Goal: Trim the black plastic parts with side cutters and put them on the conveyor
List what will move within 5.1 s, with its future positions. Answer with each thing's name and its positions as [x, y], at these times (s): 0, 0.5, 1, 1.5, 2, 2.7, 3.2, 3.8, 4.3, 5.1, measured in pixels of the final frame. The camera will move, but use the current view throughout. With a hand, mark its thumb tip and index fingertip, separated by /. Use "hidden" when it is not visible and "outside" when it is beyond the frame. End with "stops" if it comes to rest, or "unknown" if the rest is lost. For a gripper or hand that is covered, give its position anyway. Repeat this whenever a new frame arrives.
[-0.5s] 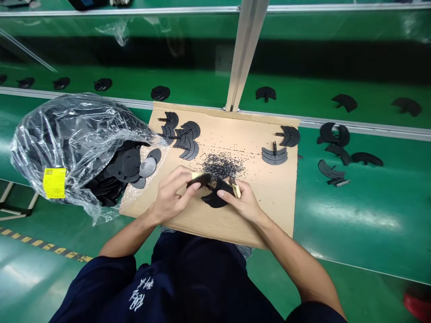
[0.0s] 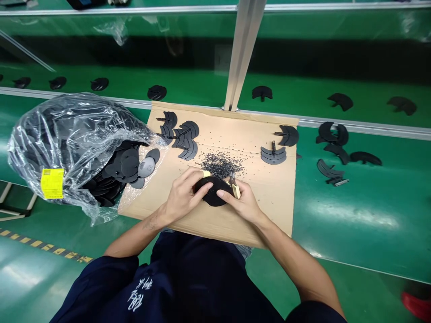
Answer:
side cutters with cream handles: [235, 188] [235, 189] [234, 192] [238, 204] [238, 204] [247, 191] [224, 188] [229, 177] [240, 183] [229, 186]
black crescent plastic assembly: [215, 193] [217, 190] [215, 194] [213, 194] [216, 194] [208, 190] [205, 188] [215, 182] [215, 180] [215, 189]
left hand: [210, 182]/[208, 182] [213, 180]/[210, 177] [214, 190]/[213, 185] [213, 196]/[218, 185] [217, 196]/[220, 184] [214, 193]/[213, 183] [213, 193]/[212, 185] [219, 182]/[222, 176] [220, 181]/[222, 174] [211, 185]/[217, 181]
right hand: [216, 190]/[220, 189] [216, 190]/[221, 188] [215, 191]/[220, 190] [220, 197]/[217, 194] [223, 194]/[218, 191] [227, 186]/[224, 185] [226, 182]/[220, 179] [245, 173]/[236, 176] [233, 178]/[229, 178] [237, 181]/[227, 178]

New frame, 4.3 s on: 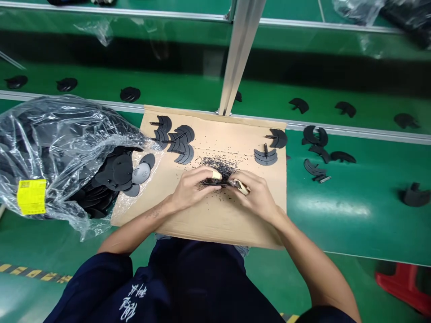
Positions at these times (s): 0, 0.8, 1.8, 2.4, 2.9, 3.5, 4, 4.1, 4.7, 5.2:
side cutters with cream handles: [238, 186] [228, 188] [228, 182] [243, 178] [244, 182] [248, 178] [254, 176] [247, 178] [228, 186] [228, 221]
black crescent plastic assembly: [214, 183] [216, 191] [217, 192] [192, 96] [191, 104] [173, 92] stops
black crescent plastic assembly: [238, 96] [238, 96] [238, 96] [238, 96] [238, 96] [232, 77] hidden [148, 137] [192, 196] [208, 199]
small black plastic disc: [141, 173] [141, 173] [141, 173] [141, 173] [141, 173] hidden hidden hidden [144, 165] [185, 194]
left hand: [220, 184]/[221, 178] [212, 189]/[217, 185] [213, 190]/[220, 185] [187, 93]/[188, 101] [184, 104]/[189, 103] [224, 93]/[222, 88] [199, 107]/[198, 94] [199, 144]/[202, 133] [146, 169]/[144, 162] [180, 186]/[179, 186]
right hand: [231, 181]/[227, 181] [235, 184]/[225, 181] [238, 176]/[232, 180] [246, 177]/[240, 171] [247, 181]/[242, 175] [253, 178]/[244, 172] [244, 171]/[241, 172] [232, 176]/[230, 173] [211, 186]/[212, 185] [224, 204]/[213, 203]

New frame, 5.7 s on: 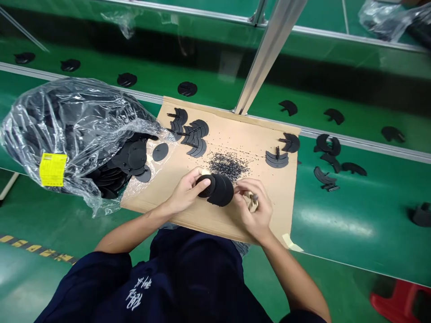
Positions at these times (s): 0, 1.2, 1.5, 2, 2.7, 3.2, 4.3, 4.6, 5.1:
side cutters with cream handles: [252, 201] [239, 193] [238, 194] [239, 203] [241, 204] [230, 190] [236, 177] [237, 179] [249, 177]
black crescent plastic assembly: [222, 190] [218, 186] [217, 193] [219, 192] [216, 197] [212, 190] [220, 179] [226, 178] [225, 173]
small black plastic disc: [205, 186] [206, 182] [213, 189] [212, 190] [214, 195] hidden hidden hidden hidden
left hand: [213, 177]/[207, 181] [212, 178]/[208, 179] [216, 190]/[214, 189] [218, 196]/[223, 184] [220, 201]/[224, 186] [220, 194]/[221, 187] [227, 183]/[229, 176] [230, 179]/[233, 174] [227, 176]/[226, 171]
right hand: [234, 192]/[232, 184] [222, 189]/[225, 187] [221, 191]/[223, 187] [225, 195]/[219, 193] [224, 197]/[222, 196] [233, 187]/[224, 180] [246, 175]/[240, 178] [247, 177]/[242, 178] [246, 178]/[244, 172]

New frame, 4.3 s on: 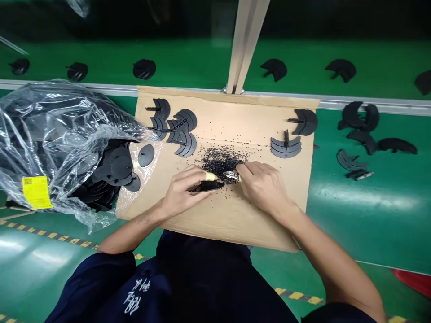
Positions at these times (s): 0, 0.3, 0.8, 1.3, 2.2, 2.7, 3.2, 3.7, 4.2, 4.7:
side cutters with cream handles: [233, 176] [234, 178] [247, 176] [238, 196] [229, 190] [233, 181] [242, 177] [248, 182] [255, 176] [265, 171]
black crescent plastic assembly: [209, 186] [217, 181] [215, 176] [218, 184] [216, 195] [212, 191] [219, 181] [224, 179] [182, 74] [163, 70]
left hand: [218, 189]/[219, 180] [222, 182]/[226, 175] [218, 180]/[216, 174] [205, 182]/[219, 179] [213, 189]/[222, 186] [209, 194]/[218, 185] [213, 185]/[216, 179] [227, 174]/[229, 175] [182, 63]/[186, 67] unknown
right hand: [244, 172]/[238, 176] [245, 175]/[241, 176] [243, 179]/[241, 170] [241, 191]/[232, 185] [242, 181]/[235, 185] [250, 178]/[241, 180] [249, 180]/[242, 175] [250, 175]/[241, 173] [262, 174]/[256, 168] [278, 170]/[264, 158]

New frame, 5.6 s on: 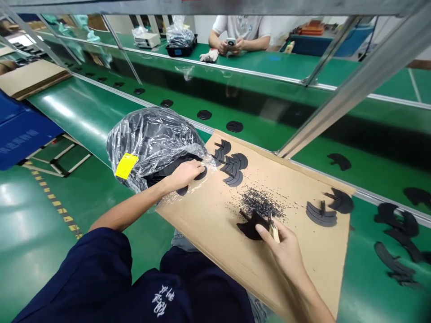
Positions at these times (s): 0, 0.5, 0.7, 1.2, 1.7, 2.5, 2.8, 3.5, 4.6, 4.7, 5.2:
side cutters with cream handles: [273, 230] [273, 235] [274, 236] [274, 238] [273, 238] [273, 252] [273, 254] [278, 251] [287, 242] [273, 235] [267, 231]
black crescent plastic assembly: [253, 225] [244, 234] [244, 231] [242, 230] [241, 228] [245, 232] [243, 235] [243, 241] [234, 227] [236, 227] [242, 226]
small black plastic disc: [200, 172] [240, 218] [238, 216] [239, 221] [240, 220] [246, 227] [246, 230] [249, 236] hidden hidden hidden
left hand: [198, 171]/[200, 176] [239, 213]/[244, 216] [242, 217]/[245, 215] [247, 222]/[250, 212] [250, 220]/[247, 212] [256, 238]/[261, 226] [256, 241]/[261, 231] [249, 233]/[258, 237] [256, 236]/[257, 224] [255, 234]/[257, 224] [258, 233]/[261, 223]
right hand: [256, 222]/[265, 235] [255, 228]/[255, 229] [259, 228]/[254, 226] [256, 228]/[255, 233] [257, 229]/[255, 233] [260, 237]/[256, 234] [261, 241]/[257, 237] [260, 240]/[258, 237] [269, 233]/[266, 229] [271, 231]/[265, 225] [269, 229]/[262, 222]

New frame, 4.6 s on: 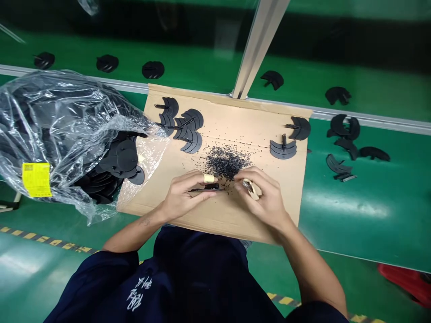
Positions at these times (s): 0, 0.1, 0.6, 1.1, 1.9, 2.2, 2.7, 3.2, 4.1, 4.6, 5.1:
side cutters with cream handles: [251, 188] [239, 184] [235, 181] [232, 182] [224, 204] [238, 187] [230, 186] [233, 176] [237, 197] [250, 174] [253, 177]
black crescent plastic assembly: [206, 188] [208, 188] [214, 185] [215, 185] [220, 183] [216, 187] [216, 190] [210, 183] [221, 180] [197, 81] [181, 77]
left hand: [219, 195]/[219, 182] [218, 193]/[219, 181] [223, 189]/[225, 178] [225, 189]/[225, 179] [209, 180]/[223, 177] [209, 185]/[219, 181] [213, 185]/[221, 180] [210, 185]/[218, 176] [217, 184]/[224, 172] [194, 77]/[198, 79] [254, 76]/[249, 71]
right hand: [233, 186]/[229, 182] [236, 181]/[230, 178] [236, 179]/[230, 174] [237, 176]/[236, 183] [237, 187]/[229, 189] [241, 180]/[235, 180] [237, 178]/[233, 181] [244, 171]/[238, 175] [244, 180]/[232, 182] [254, 170]/[247, 165] [259, 173]/[253, 167]

